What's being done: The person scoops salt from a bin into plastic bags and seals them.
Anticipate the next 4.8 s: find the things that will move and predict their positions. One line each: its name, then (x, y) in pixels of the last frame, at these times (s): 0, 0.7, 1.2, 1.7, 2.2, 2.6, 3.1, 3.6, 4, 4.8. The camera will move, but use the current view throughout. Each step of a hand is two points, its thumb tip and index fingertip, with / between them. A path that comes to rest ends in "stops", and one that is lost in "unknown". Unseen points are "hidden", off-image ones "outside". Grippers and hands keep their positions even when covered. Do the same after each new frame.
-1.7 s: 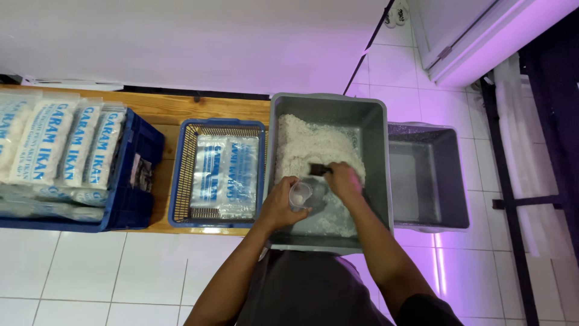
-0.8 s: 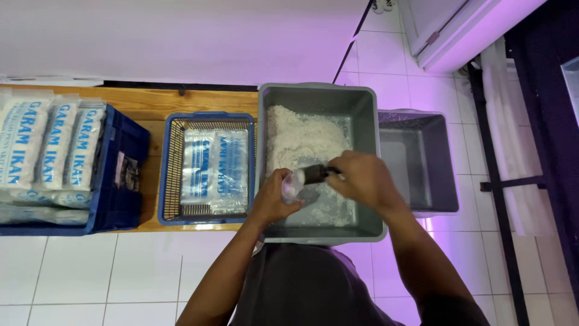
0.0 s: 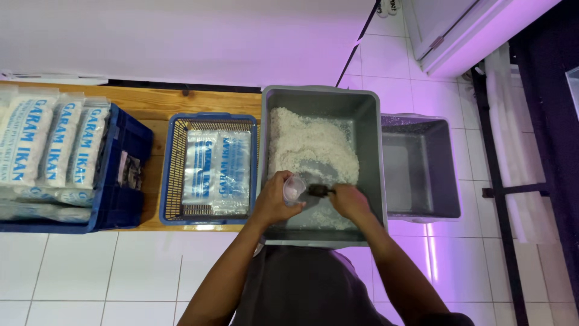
black scoop: (319, 190) (322, 170) (308, 184) (325, 172) (313, 170) (323, 176) (324, 175) (329, 207) (330, 212) (331, 226)
printed plastic bag of salt: (294, 189) (294, 189) (294, 192) (297, 188) (296, 190) (296, 190) (296, 190) (292, 192) (303, 192) (308, 188)
left hand: (304, 207)/(291, 175) (303, 207)/(291, 175) (305, 207)/(292, 176) (306, 206)/(293, 176) (305, 206)/(292, 175) (306, 208)/(291, 176) (304, 206)/(290, 177) (298, 205)/(287, 180) (312, 202)/(299, 176) (313, 201)/(307, 175)
right hand: (330, 196)/(332, 193) (339, 176)/(336, 168) (322, 188)/(321, 183) (334, 177)/(338, 173) (327, 171)/(324, 166) (337, 177)/(339, 174) (341, 184)/(341, 175) (342, 222)/(341, 220) (309, 209)/(313, 185) (347, 162)/(340, 166)

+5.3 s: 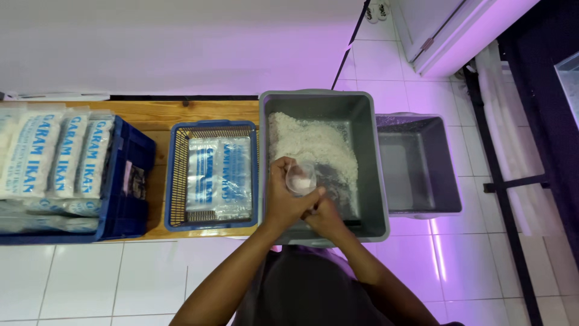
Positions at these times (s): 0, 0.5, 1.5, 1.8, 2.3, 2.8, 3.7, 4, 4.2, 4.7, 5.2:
printed plastic bag of salt: (301, 181) (300, 193) (316, 185) (316, 189) (302, 192) (250, 196) (150, 213) (98, 207) (66, 207) outside outside
left hand: (318, 188)/(291, 162) (309, 202)/(299, 188) (323, 200)/(319, 184) (325, 196)/(322, 182) (312, 193)/(309, 182) (254, 203)/(254, 193) (156, 217)/(156, 209) (123, 212)/(123, 201) (92, 211)/(89, 193) outside outside
right hand: (303, 219)/(306, 189) (297, 216)/(296, 194) (313, 221)/(313, 214) (318, 211)/(315, 209) (304, 215)/(300, 209) (274, 201)/(272, 201) (126, 170)/(127, 148) (94, 200)/(96, 186) (64, 192)/(67, 185) outside outside

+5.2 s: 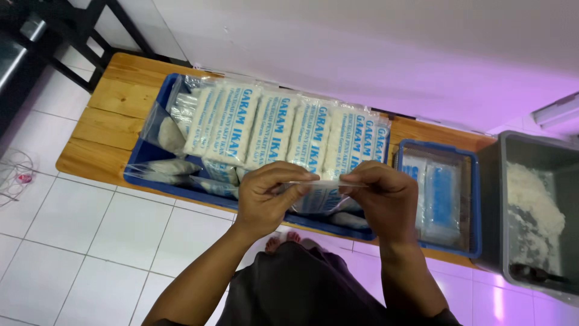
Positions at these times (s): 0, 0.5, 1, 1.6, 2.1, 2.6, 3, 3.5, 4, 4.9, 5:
printed plastic bag of salt: (318, 195) (300, 179) (199, 161) (171, 155) (194, 171) (189, 171) (165, 170) (183, 175) (191, 178) (187, 173) (187, 173)
left hand: (313, 186)/(311, 176) (282, 165)/(280, 159) (175, 138)/(177, 143) (151, 131)/(154, 130) (184, 163)/(185, 160) (179, 156)/(182, 149) (144, 192)/(150, 173) (169, 177)/(173, 178) (179, 178)/(184, 177) (185, 161)/(186, 128) (199, 156)/(203, 127)
right hand: (334, 187)/(344, 183) (322, 171)/(330, 161) (238, 156)/(244, 157) (192, 139)/(198, 138) (209, 166)/(211, 167) (208, 165)/(211, 163) (166, 195)/(173, 174) (194, 182)/(201, 183) (205, 180)/(207, 183) (196, 159)/(204, 134) (187, 158)/(199, 129)

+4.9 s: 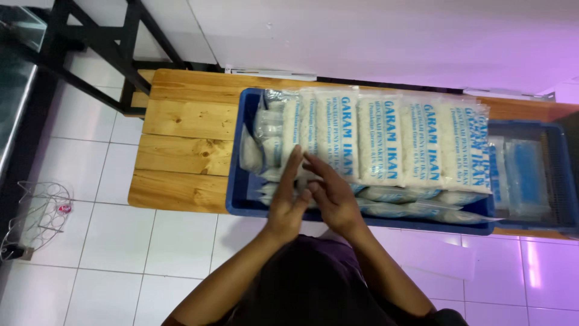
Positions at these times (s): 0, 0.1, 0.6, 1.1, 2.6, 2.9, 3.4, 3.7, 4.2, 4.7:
clear printed plastic bag: (526, 176) (526, 176) (526, 176) (526, 176) (526, 176) (527, 171) (534, 181) outside outside outside
left hand: (309, 188)/(298, 151) (326, 181)/(315, 147) (438, 172)/(420, 131) (502, 192)/(492, 162) (527, 192)/(521, 187) (527, 193)/(521, 188) (527, 207)/(516, 195) (567, 219)/(573, 206) outside outside
right hand: (312, 182)/(310, 153) (321, 187)/(318, 151) (426, 211)/(420, 210) (466, 198)/(461, 191) (491, 207)/(505, 189) (492, 211)/(507, 191) (533, 202)/(530, 202) outside/(578, 187) outside outside

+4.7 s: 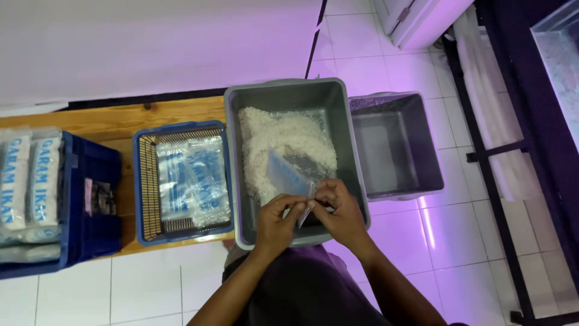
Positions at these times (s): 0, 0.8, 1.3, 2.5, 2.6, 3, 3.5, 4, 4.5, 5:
black scoop: hidden hidden hidden (270, 188) (273, 174) (279, 194) (275, 201) (290, 204) (315, 208) (309, 212)
clear printed plastic bag: (289, 178) (272, 211) (279, 216) (233, 200) (232, 202) (239, 203) (240, 205) (241, 210) (245, 211) (247, 209)
left hand: (301, 201)/(306, 197) (290, 246)/(280, 189) (293, 229)/(279, 192) (251, 199)/(220, 173) (252, 202)/(220, 175) (261, 204)/(233, 179) (259, 206)/(232, 182) (259, 210)/(231, 186) (263, 209)/(235, 187) (264, 209)/(236, 186)
right hand: (311, 202)/(319, 190) (301, 215)/(287, 207) (289, 221)/(284, 208) (284, 191)/(292, 194) (286, 180)/(291, 180) (291, 196)/(299, 194) (282, 203)/(290, 201) (299, 199)/(310, 200) (323, 203)/(335, 206) (312, 204)/(325, 207)

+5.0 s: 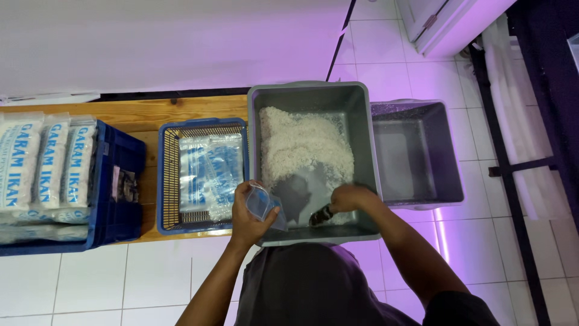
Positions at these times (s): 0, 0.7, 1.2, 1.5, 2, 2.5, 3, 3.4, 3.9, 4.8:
black scoop: (322, 215) (322, 207) (335, 160) (329, 211) (328, 193) (334, 168) (340, 175) (328, 154) (327, 172) (285, 193)
clear printed plastic bag: (263, 206) (264, 205) (262, 206) (262, 205) (264, 204) (264, 204) (263, 201) (264, 203) (280, 196) (288, 207)
left hand: (279, 207)/(253, 183) (278, 208)/(252, 183) (277, 209)/(251, 185) (276, 209)/(251, 185) (278, 208)/(255, 184) (281, 208)/(257, 184) (283, 209)/(258, 184) (282, 212)/(256, 185) (297, 209)/(274, 178) (299, 220)/(287, 179)
right hand: (325, 208)/(338, 211) (315, 204)/(320, 199) (333, 165)/(333, 158) (326, 207)/(324, 199) (318, 186)/(325, 183) (339, 178)/(341, 174) (348, 194)/(350, 190) (336, 168)/(337, 164) (345, 180)/(339, 172) (295, 186)/(297, 186)

